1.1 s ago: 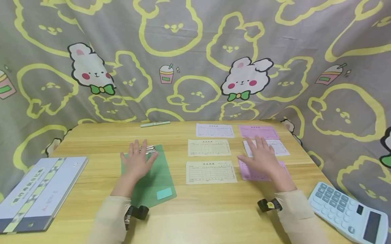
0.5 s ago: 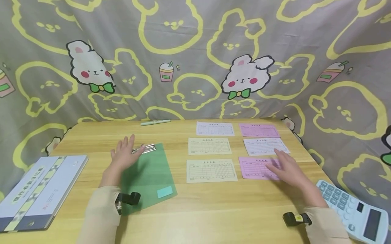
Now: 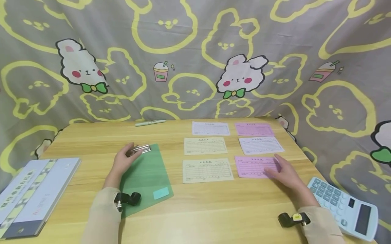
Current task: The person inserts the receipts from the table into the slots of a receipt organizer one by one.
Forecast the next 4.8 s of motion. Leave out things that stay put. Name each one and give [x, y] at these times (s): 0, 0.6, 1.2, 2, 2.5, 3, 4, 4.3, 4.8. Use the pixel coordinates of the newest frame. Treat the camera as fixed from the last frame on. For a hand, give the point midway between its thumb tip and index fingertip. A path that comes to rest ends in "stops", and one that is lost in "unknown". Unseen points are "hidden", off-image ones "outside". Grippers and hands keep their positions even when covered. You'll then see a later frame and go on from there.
pink receipt: [257, 167] [257, 167] [258, 168] [260, 166] [260, 168] [264, 164] [215, 138] [201, 142] [181, 135]
right hand: [273, 162] [276, 164] [276, 165] [276, 163] [280, 162] [287, 163] [237, 136] [215, 139] [191, 133]

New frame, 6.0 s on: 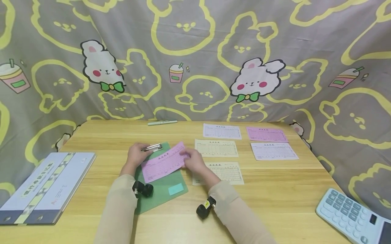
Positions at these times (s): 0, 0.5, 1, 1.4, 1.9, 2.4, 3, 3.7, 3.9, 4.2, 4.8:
pink receipt: [164, 163] [157, 163] [157, 160] [158, 159] [159, 160] [158, 160] [157, 160] [156, 158] stops
right hand: [182, 159] [173, 159] [171, 158] [171, 157] [171, 158] [171, 158] [170, 159] [170, 156] [169, 156] stops

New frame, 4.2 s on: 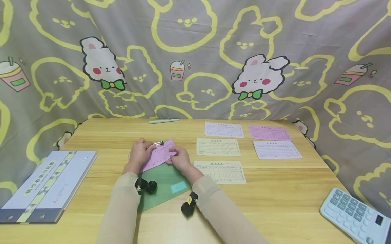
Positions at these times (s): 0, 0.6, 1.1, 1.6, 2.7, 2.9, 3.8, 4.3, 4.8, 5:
right hand: [169, 155] [168, 155] [168, 155] [177, 152] [234, 159] [237, 163] [236, 170] stops

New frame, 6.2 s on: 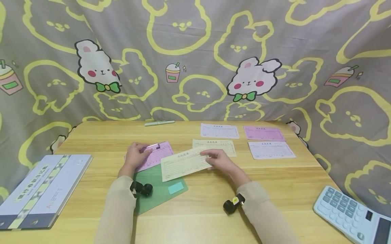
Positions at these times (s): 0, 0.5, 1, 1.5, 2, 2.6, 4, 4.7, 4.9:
pale yellow receipt: [186, 164] [168, 164] [161, 166] [156, 165] [155, 165] [157, 164] [154, 161] [153, 156] [153, 156]
right hand: [204, 158] [185, 159] [174, 162] [169, 162] [168, 161] [169, 165] [165, 159] stops

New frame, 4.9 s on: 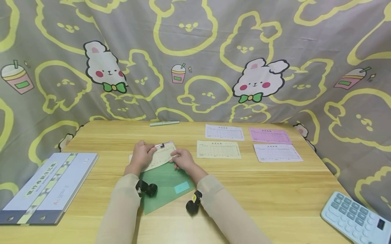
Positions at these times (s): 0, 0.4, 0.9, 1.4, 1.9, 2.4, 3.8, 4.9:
right hand: [171, 158] [172, 158] [173, 157] [172, 156] [173, 154] [206, 140] [235, 146] [231, 149]

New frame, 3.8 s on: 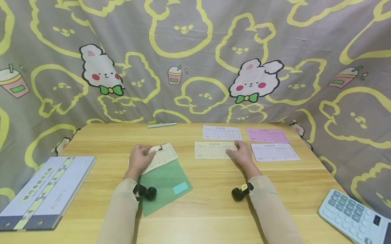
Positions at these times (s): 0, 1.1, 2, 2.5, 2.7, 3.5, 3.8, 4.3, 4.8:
pale yellow receipt: [216, 150] [215, 149] [212, 154] [212, 153] [212, 152] [189, 154] [179, 161] [166, 166] [163, 167]
green clipboard receipt holder: [162, 178] [162, 178] [162, 178] [162, 178] [162, 178] [162, 178] [162, 180] [163, 186] [164, 185]
right hand: [232, 146] [229, 149] [229, 148] [229, 152] [230, 152] [210, 152] [199, 157] [188, 162] [183, 163]

